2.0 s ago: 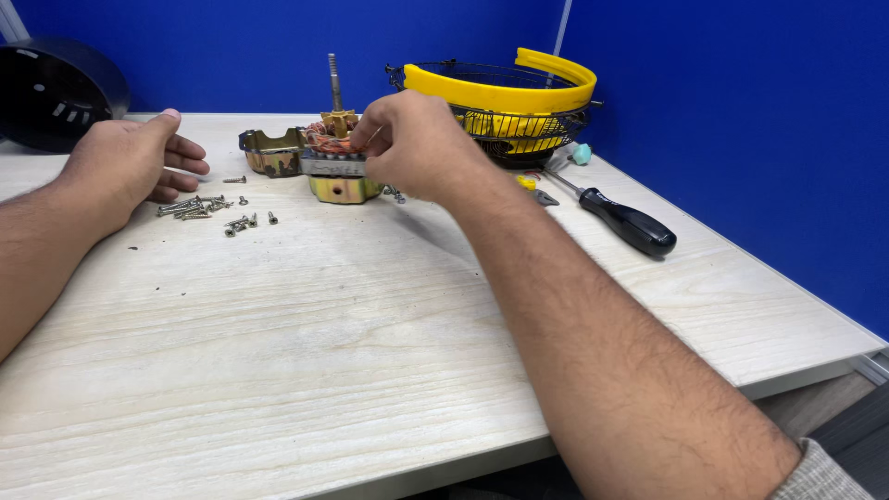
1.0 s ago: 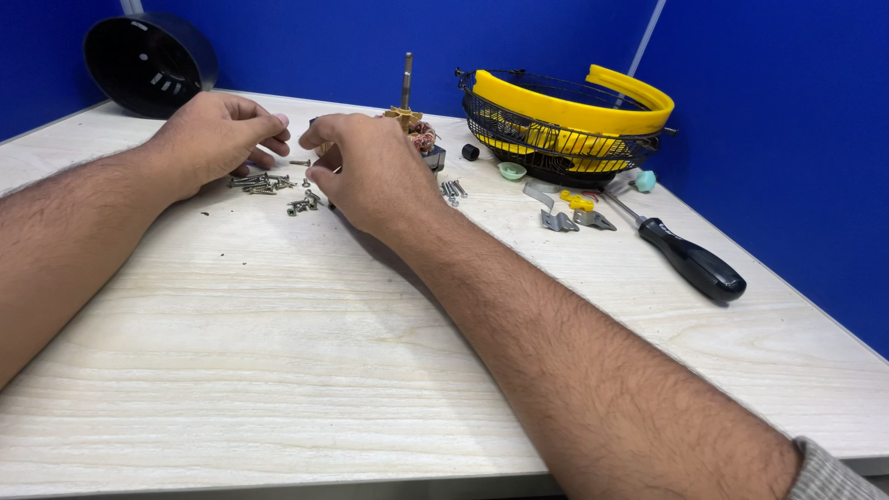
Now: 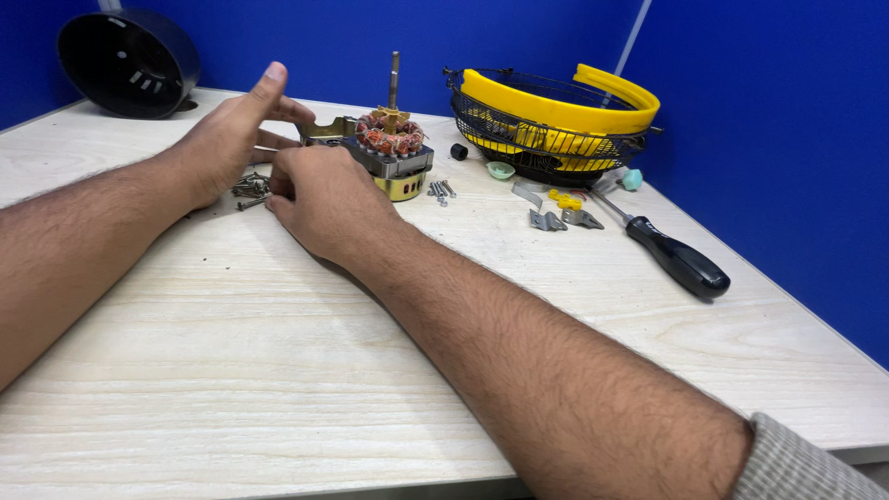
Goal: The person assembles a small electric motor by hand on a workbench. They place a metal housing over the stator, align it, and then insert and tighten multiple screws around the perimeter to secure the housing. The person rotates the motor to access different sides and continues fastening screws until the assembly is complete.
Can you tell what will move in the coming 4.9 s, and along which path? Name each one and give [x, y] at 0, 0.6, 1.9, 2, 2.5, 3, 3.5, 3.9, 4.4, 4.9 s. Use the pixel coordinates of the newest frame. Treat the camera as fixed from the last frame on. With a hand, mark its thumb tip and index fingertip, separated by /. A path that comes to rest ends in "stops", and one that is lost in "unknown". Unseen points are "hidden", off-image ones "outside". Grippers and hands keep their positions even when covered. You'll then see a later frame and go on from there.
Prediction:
bunch of loose screws: [253, 189] [258, 195] [287, 181] [291, 178] [245, 175] [193, 172] [135, 168] stops
left hand: [274, 73]/[308, 122] [214, 46]/[286, 127] [338, 202]/[308, 207] [333, 199]/[308, 204] [281, 167]/[262, 167] [181, 158]/[156, 160] [274, 125]/[267, 104] [309, 141]/[298, 151] [317, 143]/[308, 147] [325, 144]/[314, 141]
right hand: [271, 208]/[280, 200] [282, 216]/[296, 179] [366, 107]/[375, 108] [372, 104]/[381, 109] [409, 106]/[415, 106] [418, 104]/[424, 102] [353, 147]/[426, 105] [358, 169]/[425, 113] [365, 170]/[425, 125] [372, 175]/[428, 114]

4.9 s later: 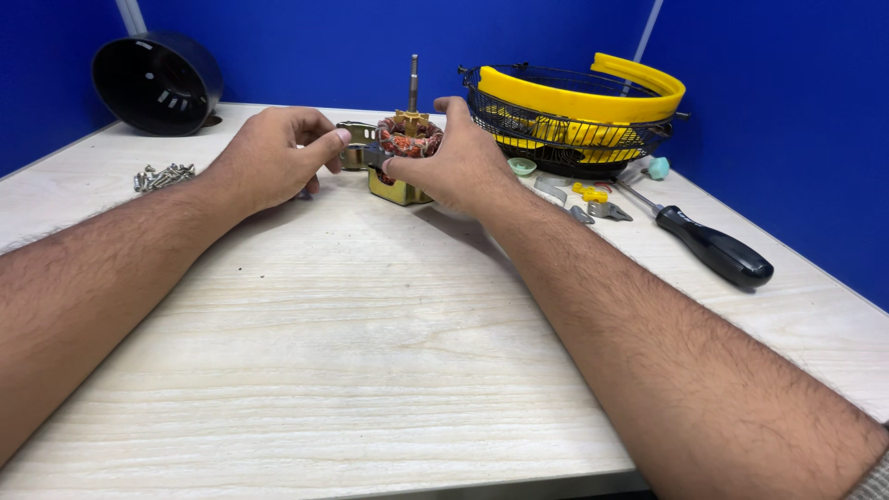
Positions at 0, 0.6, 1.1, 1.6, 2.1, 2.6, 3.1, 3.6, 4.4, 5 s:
metal motor housing cover: [358, 146] [349, 155] [343, 148] [336, 133] [318, 49] [350, 37] [397, 53] [401, 66] [402, 73] [402, 88]
left hand: [345, 143]/[333, 141] [378, 204]/[363, 126] [341, 177]/[348, 148] [330, 134]/[323, 132] [273, 33]/[289, 44] [291, 27]/[314, 33] [345, 19]/[357, 55] [370, 30]/[372, 84] [370, 44]/[370, 93] [373, 65]/[364, 105]
right hand: [393, 172]/[446, 108] [417, 188]/[432, 97] [414, 188]/[428, 105] [410, 183]/[427, 109] [400, 143]/[426, 97] [449, 59]/[448, 22] [445, 57]/[440, 52] [442, 85]/[442, 85] [449, 93]/[447, 55] [451, 108]/[450, 83]

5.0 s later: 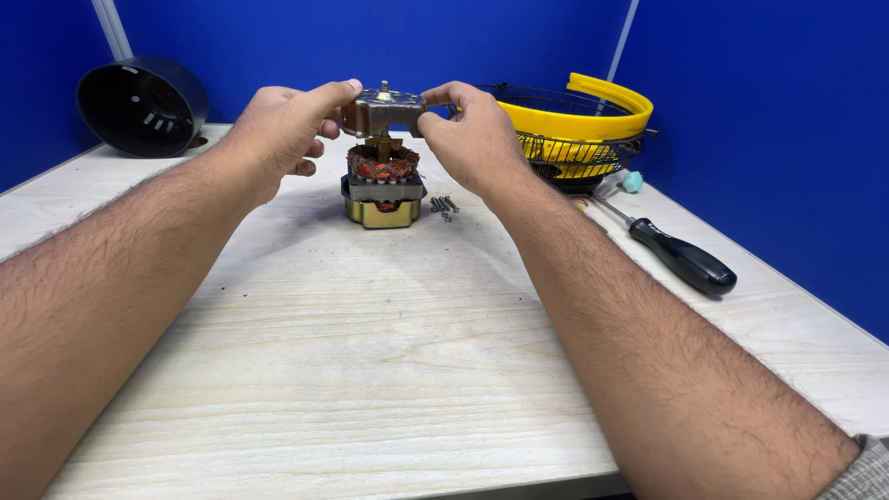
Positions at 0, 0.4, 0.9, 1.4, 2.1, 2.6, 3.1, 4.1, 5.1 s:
metal motor housing cover: [383, 111] [383, 144] [384, 146] [384, 143] [382, 142] [382, 139] [383, 143] [387, 125] [388, 84]
left hand: [354, 89]/[346, 127] [359, 90]/[354, 113] [380, 132]/[363, 118] [383, 136]/[347, 102] [378, 137]/[345, 101] [375, 130]/[343, 94] [377, 136]/[345, 100] [376, 119]/[351, 83] [380, 89]/[352, 52]
right hand: [431, 130]/[430, 106] [431, 119]/[436, 115] [405, 131]/[412, 118] [397, 127]/[413, 122] [395, 133]/[414, 123] [388, 139]/[419, 118] [393, 150]/[423, 121] [414, 102]/[425, 83] [409, 81]/[422, 50]

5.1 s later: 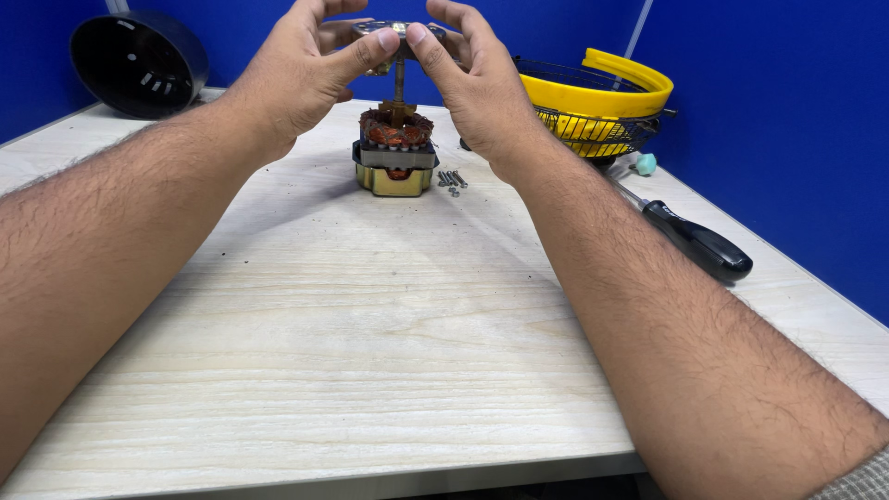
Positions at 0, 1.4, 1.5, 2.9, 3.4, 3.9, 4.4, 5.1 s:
metal motor housing cover: [397, 40] [342, 24] [342, 33] [326, 92] [327, 104] [329, 104] [328, 109] [329, 115]
brass-colored star-shaped spacer: [397, 112] [394, 105] [391, 104] [403, 35] [468, 170] stops
left hand: [389, 44]/[359, 5] outside/[303, 10] [309, 1]/[298, 20] [304, 57]/[281, 69] [309, 64]/[292, 81] [313, 65]/[294, 84] [315, 69]/[295, 86] [316, 76]/[293, 88]
right hand: [419, 37]/[434, 5] [391, 111]/[412, 108] [388, 110]/[409, 106] [424, 34]/[421, 40] [476, 167]/[498, 149] [478, 140]/[493, 128] [392, 110]/[407, 104] [393, 129]/[424, 97]

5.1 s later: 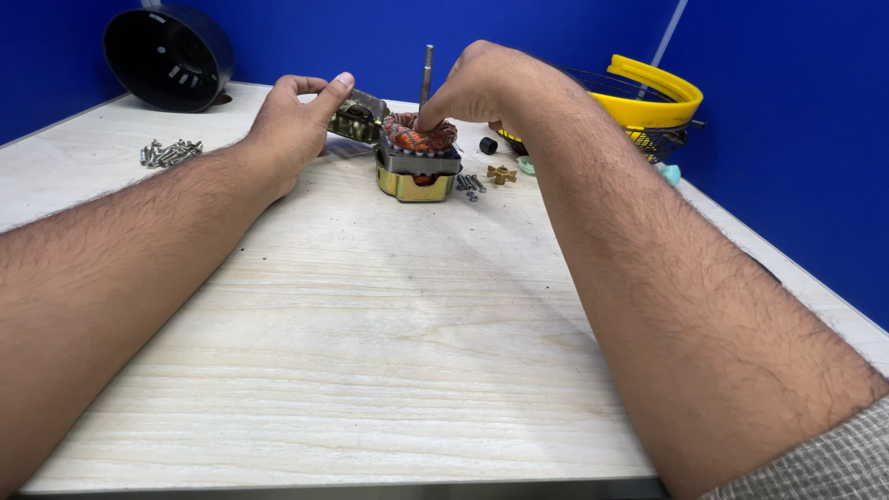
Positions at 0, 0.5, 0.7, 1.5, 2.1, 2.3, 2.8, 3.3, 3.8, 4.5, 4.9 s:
metal motor housing cover: [357, 118] [356, 123] [356, 123] [369, 42] [407, 38] [417, 44] [434, 57] [431, 62] [430, 84] [428, 83] [422, 125]
brass-colored star-shaped spacer: [421, 129] [419, 110] [415, 83] [504, 165] [481, 172] stops
left hand: [346, 80]/[323, 91] [351, 85]/[325, 94] [351, 86]/[325, 95] [341, 10]/[321, 22] [385, 13]/[354, 8] [394, 20]/[371, 19] [420, 39]/[394, 25] [419, 49]/[391, 28] [422, 76]/[385, 52] [435, 94]/[383, 55] [443, 141]/[387, 100]
right hand: [419, 134]/[451, 104] [415, 106]/[442, 82] [417, 79]/[442, 72] [503, 167]/[521, 158] [501, 82]/[511, 93] [485, 16]/[485, 18] [471, 42]/[466, 43] [467, 55]/[464, 51] [467, 76]/[460, 68] [454, 70]/[463, 70] [451, 120]/[451, 111]

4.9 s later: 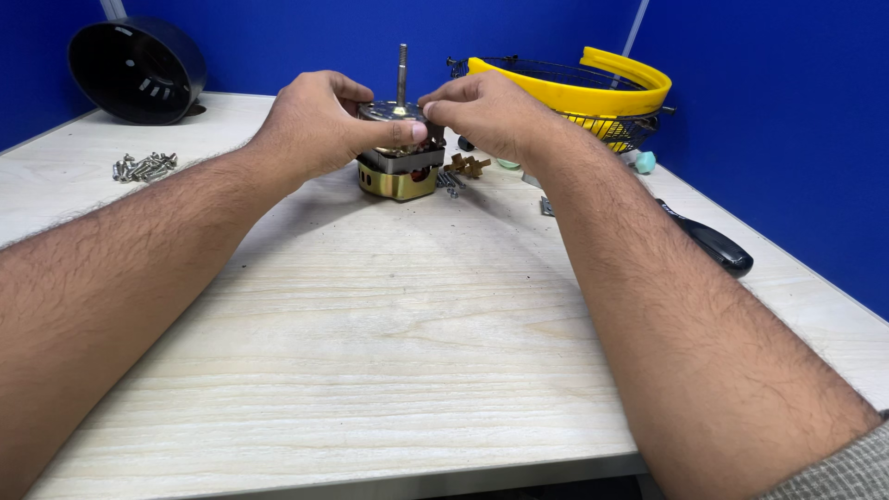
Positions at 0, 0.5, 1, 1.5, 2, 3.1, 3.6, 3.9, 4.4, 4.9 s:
silver housing screw: hidden hidden hidden hidden hidden hidden [453, 177] [454, 178] [458, 118] [438, 132]
left hand: [419, 136]/[361, 98] [409, 138]/[372, 101] [387, 165]/[373, 99] [385, 180]/[368, 115] [386, 178]/[366, 117] [377, 111]/[382, 131] stops
right hand: [426, 116]/[426, 106] [420, 120]/[432, 121] [402, 125]/[423, 104] [402, 141]/[426, 105] [405, 140]/[428, 107] [466, 130]/[472, 129] [452, 182]/[472, 175] [457, 176]/[481, 167] [452, 113]/[458, 108] [442, 133]/[442, 118]

